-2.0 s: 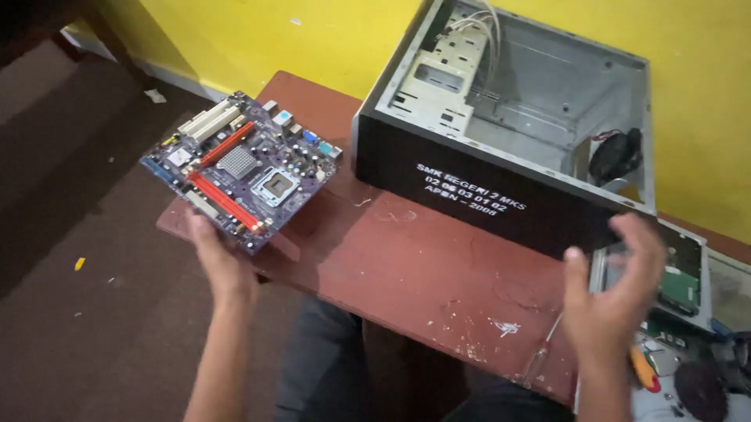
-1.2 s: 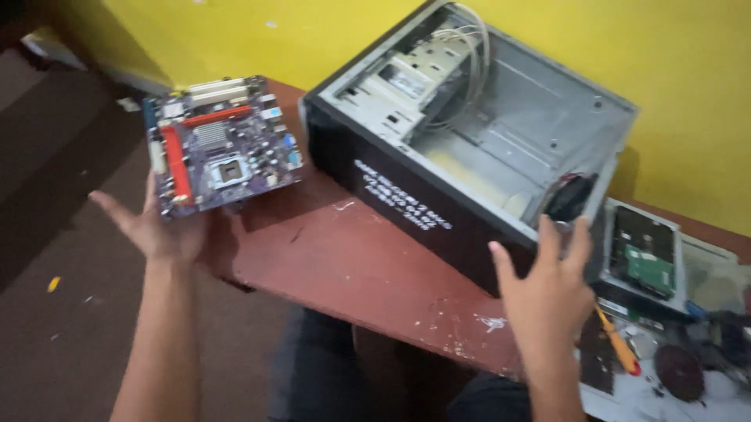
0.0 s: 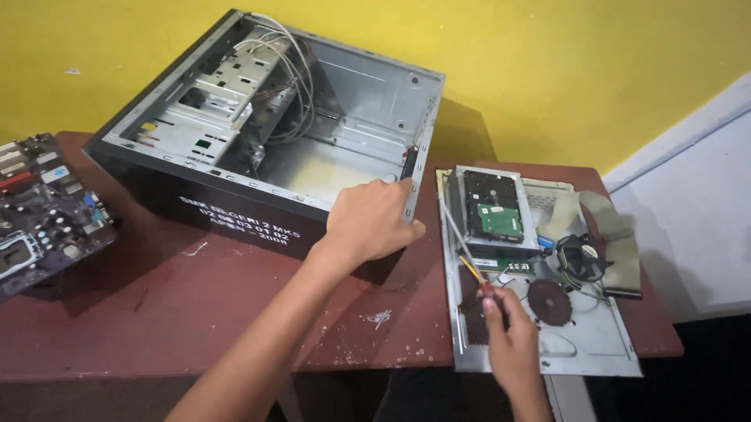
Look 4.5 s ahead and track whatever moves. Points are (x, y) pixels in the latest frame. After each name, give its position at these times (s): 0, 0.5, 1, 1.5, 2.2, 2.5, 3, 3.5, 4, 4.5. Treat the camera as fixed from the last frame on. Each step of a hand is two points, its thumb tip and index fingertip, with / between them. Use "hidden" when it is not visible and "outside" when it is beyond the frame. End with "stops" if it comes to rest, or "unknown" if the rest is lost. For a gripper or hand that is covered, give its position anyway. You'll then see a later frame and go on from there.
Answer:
long red-handled screwdriver: (476, 272) (475, 243) (482, 238) (487, 227) (487, 226) (485, 226) (489, 220) (492, 217) stops
left hand: (413, 223)/(395, 207) (413, 176)/(405, 163) (397, 177)/(400, 181) (399, 180)/(402, 184) (400, 177)/(380, 189) (400, 176)/(390, 192) (406, 181)/(401, 199) (408, 180)/(401, 197) (410, 184)/(377, 187) (410, 182)/(390, 196)
right hand: (489, 302)/(477, 295) (497, 267)/(486, 266) (508, 259)/(500, 250) (517, 236)/(502, 246) (513, 237)/(501, 252) (511, 236)/(500, 252) (508, 240)/(515, 238) (504, 234)/(519, 216) (512, 228)/(518, 218) (515, 235)/(524, 222)

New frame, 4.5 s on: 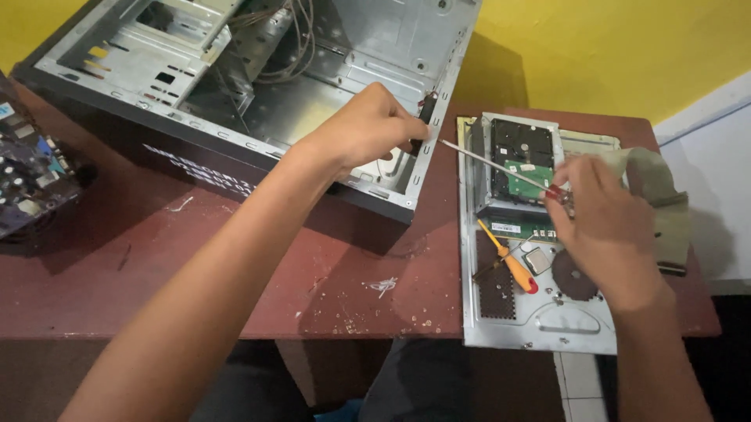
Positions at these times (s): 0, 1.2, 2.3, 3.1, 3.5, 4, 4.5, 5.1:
long red-handled screwdriver: (530, 182) (534, 189) (527, 174) (524, 179) (525, 179) (537, 174) (535, 173) (543, 172)
left hand: (428, 134)/(401, 150) (416, 125)/(439, 89) (419, 140)/(434, 100) (422, 138)/(428, 102) (420, 136)/(429, 101) (423, 137)/(430, 100) stops
right hand: (550, 202)/(565, 187) (560, 207)/(564, 192) (554, 189)/(555, 181) (541, 197)/(537, 189) (544, 200)/(538, 188) (547, 190)/(568, 165) (564, 188)/(568, 178) (554, 188)/(575, 169)

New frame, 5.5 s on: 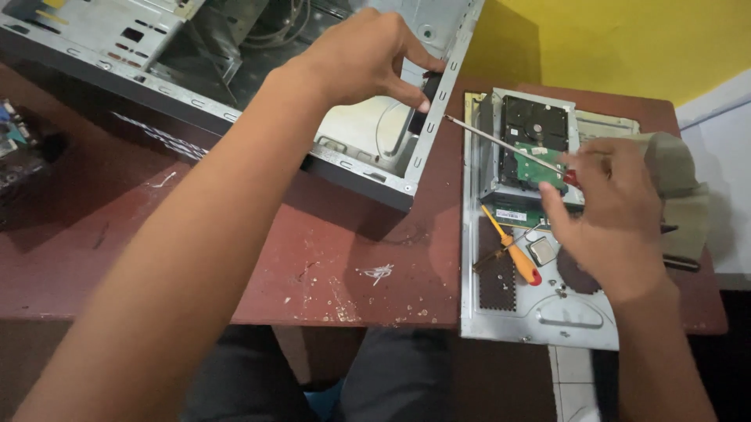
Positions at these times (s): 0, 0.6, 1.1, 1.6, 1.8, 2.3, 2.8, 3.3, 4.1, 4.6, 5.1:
open black computer case: (246, 53) (246, 53) (246, 53) (246, 53) (246, 53) (251, 34) (263, 90) (247, 85) (206, 81) (286, 8) (247, 59)
long red-handled screwdriver: (549, 166) (559, 181) (538, 265) (481, 306) (493, 317) (495, 311) (492, 331) (486, 319) (477, 193) (508, 155) (503, 146)
gray metal side panel holding computer parts: (556, 220) (556, 220) (556, 220) (556, 220) (556, 220) (556, 220) (556, 220) (556, 220) (567, 237) (567, 236) (566, 229)
left hand: (430, 114)/(439, 72) (445, 78)/(473, 39) (457, 98)/(460, 114) (361, 60)/(365, 72) (428, 38)/(392, 65) (427, 175)/(389, 175) (391, 227)/(348, 221) (358, 236)/(322, 221) (308, 259)/(278, 241) (333, 197)/(315, 185) (314, 248)/(319, 200)
right hand: (550, 187)/(563, 161) (568, 196)/(578, 192) (536, 296)/(542, 286) (479, 331)/(478, 333) (486, 340)/(483, 341) (491, 335)/(483, 336) (486, 356)/(480, 351) (479, 339)/(472, 340) (462, 208)/(448, 203) (489, 167)/(479, 161) (488, 154)/(478, 157)

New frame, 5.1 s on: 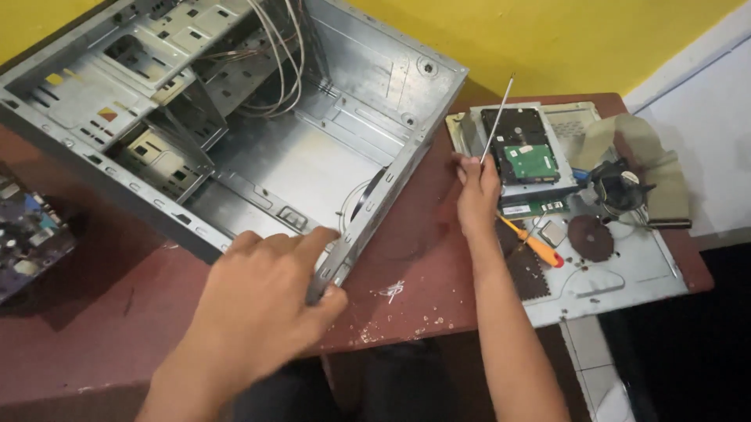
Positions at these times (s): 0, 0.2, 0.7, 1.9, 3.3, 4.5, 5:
open black computer case: (241, 129) (244, 157) (244, 157) (300, 200) (294, 205) stops
long red-handled screwdriver: (486, 150) (485, 151) (491, 239) (448, 335) (480, 347) (473, 343) (486, 340)
left hand: (334, 287)/(328, 240) (387, 278)/(344, 215) (349, 292)/(343, 244) (357, 258)/(359, 260) (348, 261)/(358, 268) (352, 258)/(369, 255) (351, 262)/(367, 256)
right hand: (473, 160)/(465, 164) (471, 163)/(462, 159) (481, 265)/(476, 281) (453, 364)/(441, 337) (501, 382)/(491, 341) (489, 377)/(486, 342) (508, 375)/(500, 361)

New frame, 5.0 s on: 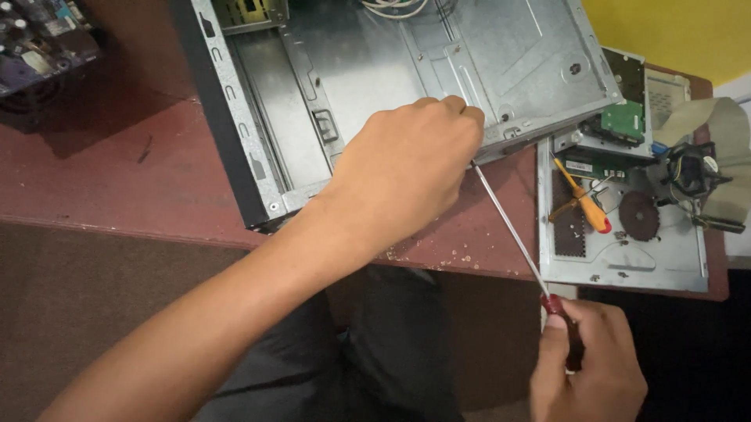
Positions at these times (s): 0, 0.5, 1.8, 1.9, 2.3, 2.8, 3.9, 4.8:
open black computer case: (385, 61) (386, 63) (385, 56) (386, 55) (387, 53) (389, 60) (392, 91) (385, 95)
long red-handled screwdriver: (540, 279) (524, 279) (520, 283) (516, 285) (557, 308) (476, 306) (430, 290) (408, 304)
left hand: (425, 154)/(444, 153) (428, 152)/(445, 155) (443, 161)/(504, 137) (439, 166)/(494, 151) (445, 161)/(454, 170) (427, 73)/(444, 68) (441, 189)/(408, 136) (433, 188)/(373, 173)
right hand: (557, 317)/(548, 303) (528, 317)/(540, 302) (525, 314)/(535, 300) (513, 311)/(529, 304) (556, 332)/(572, 331) (480, 331)/(491, 321) (440, 320)/(431, 318) (404, 336)/(413, 341)

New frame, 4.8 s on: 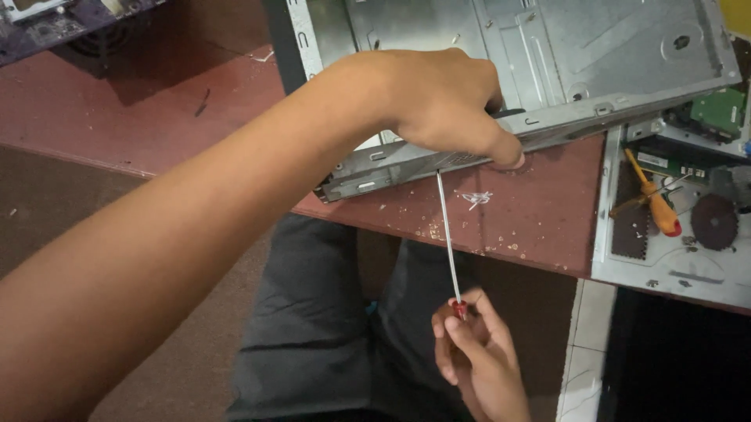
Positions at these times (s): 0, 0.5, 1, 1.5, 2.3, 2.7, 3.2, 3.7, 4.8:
long red-handled screwdriver: (455, 285) (457, 279) (448, 278) (459, 277) (456, 278) (452, 278) (476, 280) (450, 277) (466, 273)
left hand: (517, 162)/(450, 141) (521, 160)/(485, 113) (537, 159)/(476, 129) (572, 108)/(524, 108) (536, 154)/(487, 136) (538, 157)/(484, 143) (538, 154)/(474, 143) (536, 153)/(480, 136) (580, 101)/(503, 96)
right hand: (449, 316)/(457, 323) (446, 307)/(452, 306) (450, 306)/(448, 312) (463, 301)/(452, 310) (460, 302)/(448, 311) (459, 306)/(456, 318) (481, 308)/(495, 286) (440, 302)/(441, 298) (455, 291)/(461, 301)

